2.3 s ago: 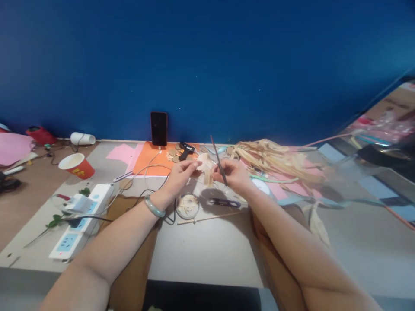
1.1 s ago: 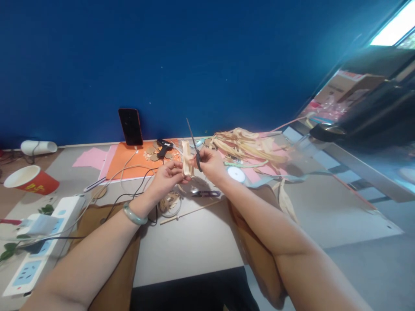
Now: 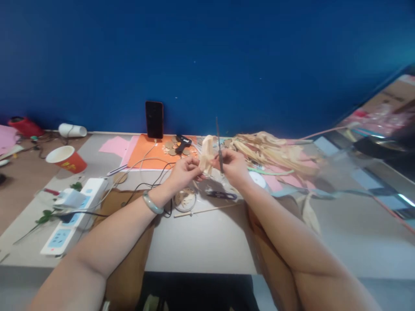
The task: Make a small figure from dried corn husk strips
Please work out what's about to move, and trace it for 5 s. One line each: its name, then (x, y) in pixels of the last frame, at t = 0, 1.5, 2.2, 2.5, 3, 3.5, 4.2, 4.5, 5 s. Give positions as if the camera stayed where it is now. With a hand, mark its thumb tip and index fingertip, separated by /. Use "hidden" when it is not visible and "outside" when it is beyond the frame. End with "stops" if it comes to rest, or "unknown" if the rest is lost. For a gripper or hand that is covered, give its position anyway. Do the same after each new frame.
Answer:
black-handled scissors: (220, 149) (213, 150) (210, 151) (210, 155) (207, 160) (209, 156) (210, 154) (210, 153) (215, 154)
dried corn husk piece: (206, 155) (206, 158) (205, 161) (203, 158) (200, 159) (197, 159) (203, 166) (203, 166) (186, 149)
left hand: (210, 168)/(201, 167) (207, 171)/(199, 167) (208, 175)/(201, 168) (208, 174)/(209, 167) (206, 167)/(205, 170) (203, 166)/(203, 169) (206, 171)/(207, 175) (208, 171)/(207, 177) (193, 153)/(191, 159)
right hand: (209, 163)/(220, 162) (211, 164)/(222, 165) (210, 164)/(221, 166) (206, 169)/(219, 168) (203, 171)/(215, 171) (201, 170)/(216, 169) (204, 168)/(218, 167) (205, 167)/(219, 167) (213, 171)/(227, 165)

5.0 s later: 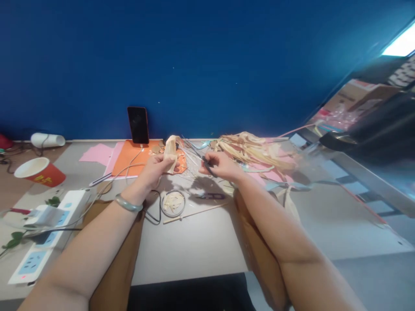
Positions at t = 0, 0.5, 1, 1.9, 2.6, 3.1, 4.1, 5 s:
black-handled scissors: (199, 155) (212, 134) (200, 146) (198, 171) stops
dried corn husk piece: (171, 153) (174, 158) (172, 154) (181, 162) (181, 165) (180, 168) (183, 161) (181, 161)
left hand: (177, 157)/(177, 162) (181, 162)/(179, 165) (179, 161)/(177, 163) (184, 168)/(184, 171) (186, 169)/(185, 175) (186, 171)/(185, 174) (189, 171)/(180, 153) (185, 169)/(184, 153)
right hand: (198, 172)/(211, 166) (204, 142)/(214, 148) (194, 157)/(206, 162) (200, 184)/(211, 176) (200, 184)/(213, 177) (202, 184)/(215, 177) (201, 182)/(213, 177) (204, 185)/(215, 177)

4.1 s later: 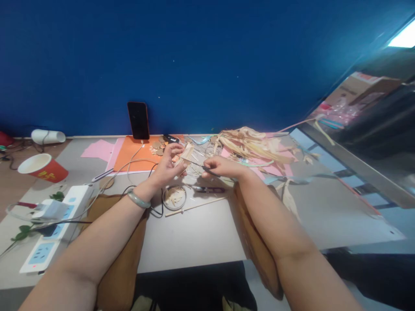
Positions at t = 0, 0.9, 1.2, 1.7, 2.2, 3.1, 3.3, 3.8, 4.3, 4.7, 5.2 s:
black-handled scissors: (200, 166) (201, 168) (206, 146) (210, 145) (213, 141) (189, 156) (189, 155) (188, 156) (188, 157) (194, 151) (195, 151)
dried corn husk piece: (185, 156) (182, 156) (182, 155) (195, 160) (194, 158) (184, 164) (184, 165) (185, 168) (185, 168) (184, 169) (186, 172)
left hand: (190, 166)/(181, 148) (187, 164)/(185, 148) (188, 164)/(187, 148) (196, 173)/(194, 158) (189, 164)/(184, 156) (187, 170)/(191, 155) (187, 170)/(192, 158) (185, 175)/(190, 166) (191, 172)/(189, 170) (190, 169)/(186, 170) (190, 172)/(194, 172)
right hand: (202, 176)/(214, 171) (206, 179)/(216, 172) (202, 164)/(207, 160) (200, 154)/(206, 155) (203, 152)/(211, 154) (191, 168)/(200, 166) (192, 167)/(199, 165) (191, 169)/(199, 167) (191, 168)/(199, 167) (188, 164)/(202, 163) (188, 164)/(202, 163)

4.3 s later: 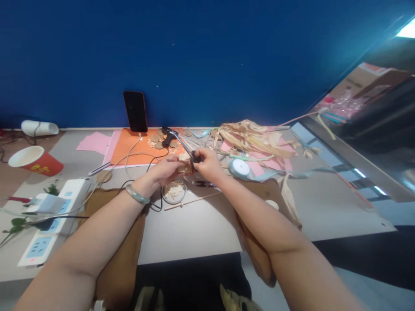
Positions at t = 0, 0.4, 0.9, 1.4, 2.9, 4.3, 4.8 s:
black-handled scissors: (188, 150) (194, 144) (195, 144) (196, 154) (192, 160) (236, 116) (277, 201)
dried corn husk piece: (184, 162) (184, 162) (186, 165) (168, 142) hidden (175, 162) (173, 160)
left hand: (190, 166)/(188, 164) (190, 162)/(186, 164) (190, 166)/(194, 166) (174, 144)/(176, 145) unknown
right hand: (191, 162)/(199, 161) (188, 158)/(202, 157) (188, 158)/(203, 157) (196, 167)/(207, 160) (193, 173)/(205, 167) (228, 128)/(236, 135) (261, 207)/(264, 210)

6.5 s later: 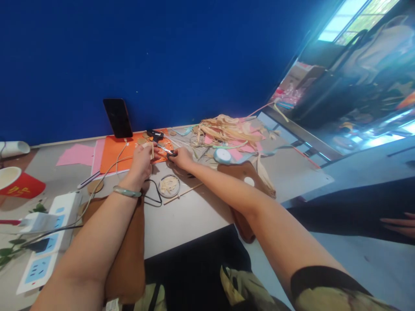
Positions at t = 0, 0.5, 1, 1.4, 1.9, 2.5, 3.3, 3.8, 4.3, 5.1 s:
black-handled scissors: (167, 150) (178, 136) (176, 138) (173, 144) (175, 139) (183, 137) (184, 140) (184, 142) (182, 147) (184, 147)
dried corn husk piece: (148, 149) (155, 151) (162, 155) (161, 152) (166, 157) (175, 150) (171, 159) (174, 156) (173, 158) (177, 158)
left hand: (155, 146)/(156, 144) (162, 150)/(163, 148) (169, 154)/(169, 153) (169, 151)/(166, 154) (174, 152)/(166, 157) (180, 153)/(174, 158) (182, 159)/(175, 161) (179, 157)/(178, 158) (179, 156)/(179, 158) (183, 160)/(184, 160)
right hand: (167, 155)/(173, 160) (173, 143)/(179, 149) (175, 148)/(178, 153) (172, 151)/(178, 156) (176, 149)/(180, 152) (177, 144)/(179, 150) outside/(357, 140) (179, 152)/(182, 157) (178, 156)/(182, 160) (179, 155)/(183, 162)

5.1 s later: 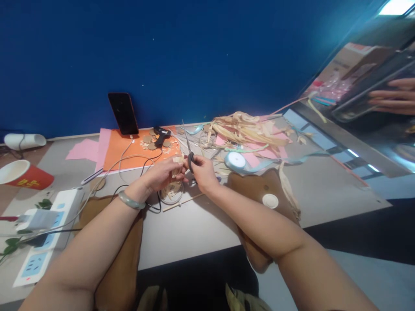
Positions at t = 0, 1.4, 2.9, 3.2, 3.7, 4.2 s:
black-handled scissors: (189, 149) (185, 160) (190, 147) (202, 124) (196, 149) (186, 142)
dried corn husk piece: (180, 162) (163, 152) (164, 153) (162, 153) (163, 153) (167, 159)
left hand: (186, 165)/(188, 165) (169, 153)/(171, 158) (170, 154)/(170, 158) (170, 156)/(170, 158) (171, 156)/(170, 158) (171, 158)/(177, 150)
right hand: (183, 159)/(187, 166) (187, 173)/(199, 171) (185, 155)/(197, 161) (197, 136)/(202, 145) (195, 158)/(205, 164) (183, 150)/(190, 157)

